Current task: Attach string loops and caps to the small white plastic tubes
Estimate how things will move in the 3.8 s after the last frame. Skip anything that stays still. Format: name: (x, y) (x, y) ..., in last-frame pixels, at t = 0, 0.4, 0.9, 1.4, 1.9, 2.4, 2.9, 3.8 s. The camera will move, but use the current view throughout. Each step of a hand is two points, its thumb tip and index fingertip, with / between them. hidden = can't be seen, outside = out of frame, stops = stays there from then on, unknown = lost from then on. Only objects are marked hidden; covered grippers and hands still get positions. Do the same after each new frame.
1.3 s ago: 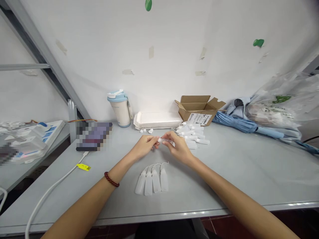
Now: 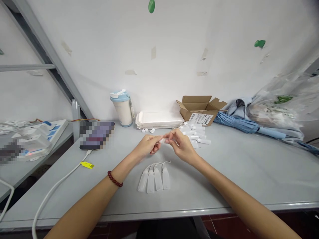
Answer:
left hand: (165, 135)/(159, 148) (166, 138)/(162, 148) (165, 134)/(164, 145) (168, 143)/(167, 141) (167, 140)/(165, 143) (166, 140)/(166, 145) (165, 136)/(162, 149) (167, 141)/(167, 144)

